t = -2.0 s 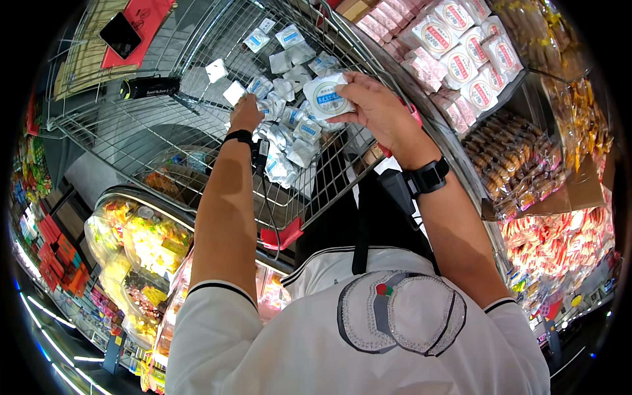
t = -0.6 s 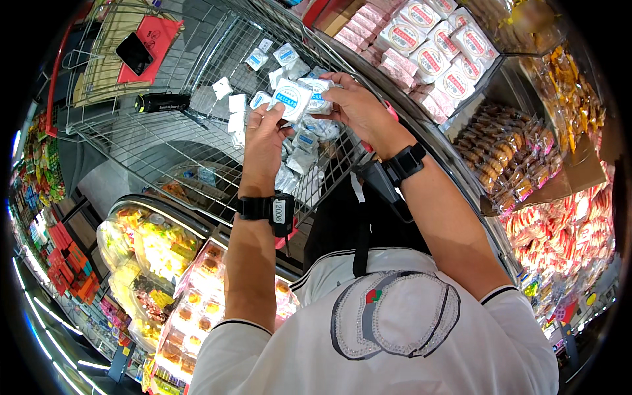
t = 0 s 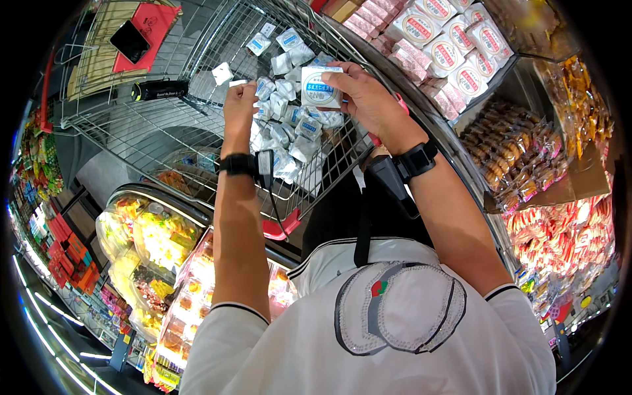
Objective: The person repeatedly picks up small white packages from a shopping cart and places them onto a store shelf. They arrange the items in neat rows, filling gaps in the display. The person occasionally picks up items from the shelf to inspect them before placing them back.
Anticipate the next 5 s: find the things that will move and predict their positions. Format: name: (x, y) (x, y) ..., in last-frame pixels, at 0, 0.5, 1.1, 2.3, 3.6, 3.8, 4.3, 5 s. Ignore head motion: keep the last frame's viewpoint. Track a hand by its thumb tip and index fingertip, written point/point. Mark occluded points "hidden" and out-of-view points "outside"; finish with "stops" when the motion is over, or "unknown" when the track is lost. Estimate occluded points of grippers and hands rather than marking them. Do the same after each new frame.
small white packet with blue label: (321, 87) (322, 90) (323, 90) (419, 140) (463, 157) (463, 159) (467, 167) (471, 165)
small white packet with blue label: hidden hidden (276, 110) (334, 121) (454, 167) (455, 173) (477, 193) (470, 188)
left hand: (253, 81)/(252, 87) (285, 145)/(276, 124) (269, 103)/(278, 99) (324, 121)/(337, 100) (446, 167)/(451, 138) (451, 177)/(451, 141) (474, 213)/(475, 176) (465, 217)/(486, 201)
right hand: (327, 75)/(323, 71) (327, 79)/(325, 72) (328, 77)/(322, 75) (445, 125)/(406, 111) (482, 149)/(455, 133) (481, 150)/(454, 133) (486, 151)/(463, 135) (495, 153)/(470, 129)

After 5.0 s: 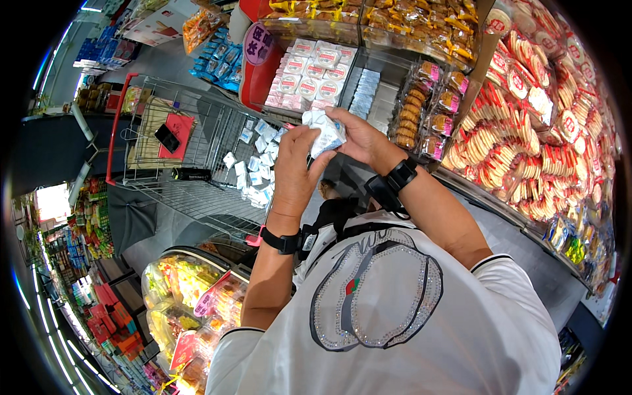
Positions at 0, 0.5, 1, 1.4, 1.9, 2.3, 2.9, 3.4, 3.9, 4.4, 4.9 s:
small white packet with blue label: (329, 128) (322, 123) (318, 124) (316, 127) (316, 126) (316, 124) (321, 126) (328, 134) hidden hidden hidden
small white packet with blue label: (322, 137) (320, 143) (321, 144) (321, 147) (322, 146) (321, 143) (324, 145) (301, 132) (326, 133) (341, 132) (356, 125)
left hand: (328, 155)/(315, 131) (328, 160)/(309, 133) (304, 151)/(301, 135) (313, 155)/(301, 136) (309, 157)/(304, 139) (319, 159)/(311, 145) (316, 151)/(312, 137) (301, 142)/(293, 128) (316, 129)/(314, 122) (331, 131)/(319, 108) (362, 126)/(351, 110)
right hand: (329, 109)/(313, 111) (322, 117)/(311, 114) (322, 119)/(307, 119) (317, 124)/(309, 122) (317, 123)/(307, 125) (318, 122)/(309, 123) (318, 124)/(314, 122) (329, 109)/(314, 119) (339, 100)/(316, 120) (338, 118)/(329, 119) (363, 101)/(362, 102)

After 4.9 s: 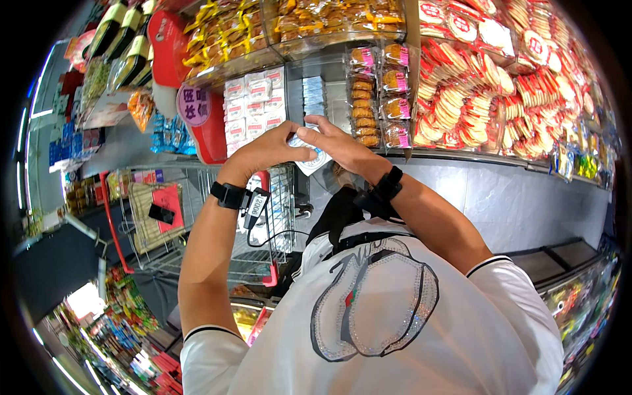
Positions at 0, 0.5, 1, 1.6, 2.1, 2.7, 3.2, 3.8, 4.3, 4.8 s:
small white packet with blue label: (309, 152) (327, 86) (335, 86) hidden hidden hidden hidden hidden (335, 85) (335, 85)
left hand: (313, 155)/(300, 137) (327, 98)/(318, 68) (333, 100)/(331, 72) (335, 101)/(340, 78) (332, 94)/(337, 82) (333, 98)/(341, 91) (333, 104)/(340, 99) (332, 94)/(332, 89) (308, 87)/(306, 75) (216, 222)/(218, 217)
right hand: (303, 130)/(309, 122) (334, 103)/(324, 112) (334, 104)/(327, 107) (337, 108)/(332, 112) (339, 107)/(334, 108) (332, 103)/(328, 101) (331, 126)/(326, 107) (338, 110)/(329, 113) (323, 104)/(324, 98) (263, 169)/(258, 174)

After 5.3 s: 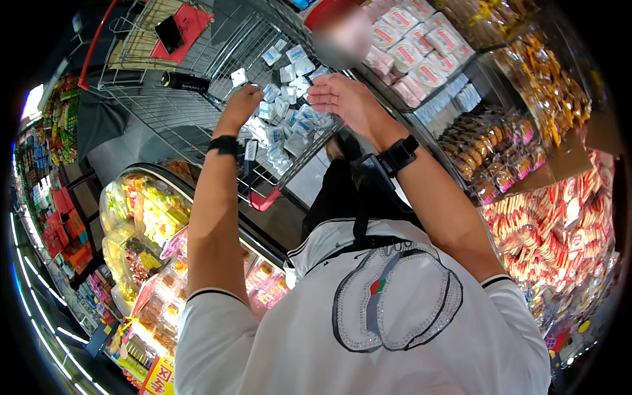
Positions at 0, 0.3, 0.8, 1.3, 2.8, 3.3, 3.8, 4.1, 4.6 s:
small white packet with blue label: hidden hidden hidden (290, 97) (312, 91) (308, 85) (309, 80) (314, 82) (311, 75)
small white packet with blue label: hidden hidden hidden hidden hidden (289, 107) (287, 94) (290, 88) (304, 86)
left hand: (261, 93)/(257, 93) (274, 121)/(269, 116) (279, 138)/(273, 129) (290, 96)/(292, 87) (302, 123)/(295, 113) (277, 92)/(290, 94) (272, 97)/(288, 89) (279, 88)/(283, 97) (293, 87)/(296, 103)
right hand: (328, 78)/(314, 83) (316, 77)/(307, 85) (318, 72)/(309, 84) (311, 76)/(310, 81) (318, 82)/(314, 80) (315, 75)/(310, 73) (318, 76)/(314, 72) (317, 76)/(313, 74) (312, 71)/(307, 74)

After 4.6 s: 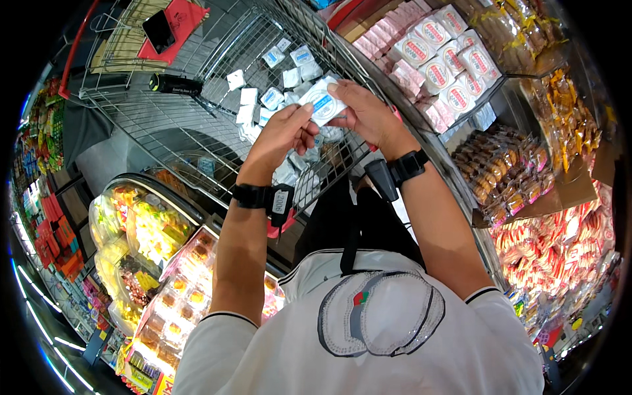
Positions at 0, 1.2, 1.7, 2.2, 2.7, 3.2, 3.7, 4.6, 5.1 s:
small white packet with blue label: (322, 103) (328, 100) (336, 121) (405, 157) hidden hidden hidden hidden hidden
small white packet with blue label: hidden hidden (270, 142) (387, 169) (450, 167) (463, 167) (483, 136) hidden hidden
left hand: (310, 104)/(312, 121) (311, 138)/(300, 135) (262, 143)/(266, 128) (392, 170)/(380, 133) (468, 173)/(455, 142) (487, 191)/(469, 142) (488, 153)/(498, 114) (460, 133)/(476, 122) (457, 130)/(470, 118)
right hand: (333, 86)/(323, 87) (338, 87)/(329, 85) (349, 102)/(328, 104) (438, 124)/(392, 127) (491, 145)/(447, 137) (499, 149)/(463, 134) (494, 149)/(471, 126) (467, 137)/(449, 125) (462, 134)/(448, 121)

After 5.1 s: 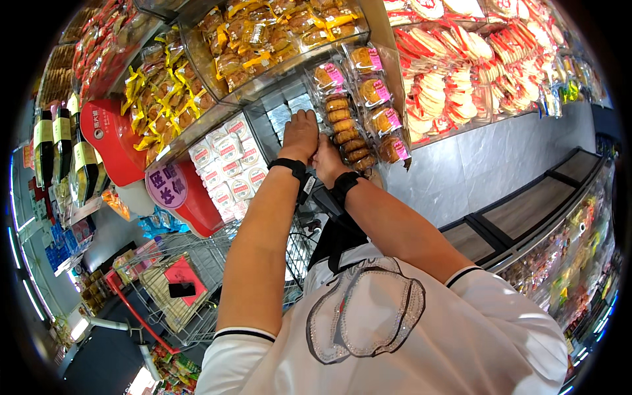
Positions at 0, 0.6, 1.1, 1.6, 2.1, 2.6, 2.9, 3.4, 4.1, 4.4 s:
left hand: (316, 136)/(308, 117) (311, 138)/(304, 126) (314, 139)/(317, 121) (316, 135)/(320, 121) (309, 131)/(304, 120) (284, 150)/(268, 133) (254, 222)/(237, 209) (244, 273)/(245, 269) (276, 212)/(266, 208) (276, 211)/(268, 207)
right hand: (322, 130)/(308, 140) (322, 137)/(314, 143) (315, 139)/(310, 143) (319, 140)/(313, 146) (316, 144)/(311, 146) (316, 144)/(311, 146) (312, 153)/(308, 153) (263, 219)/(262, 225) (259, 255)/(261, 259) (260, 252)/(263, 255)

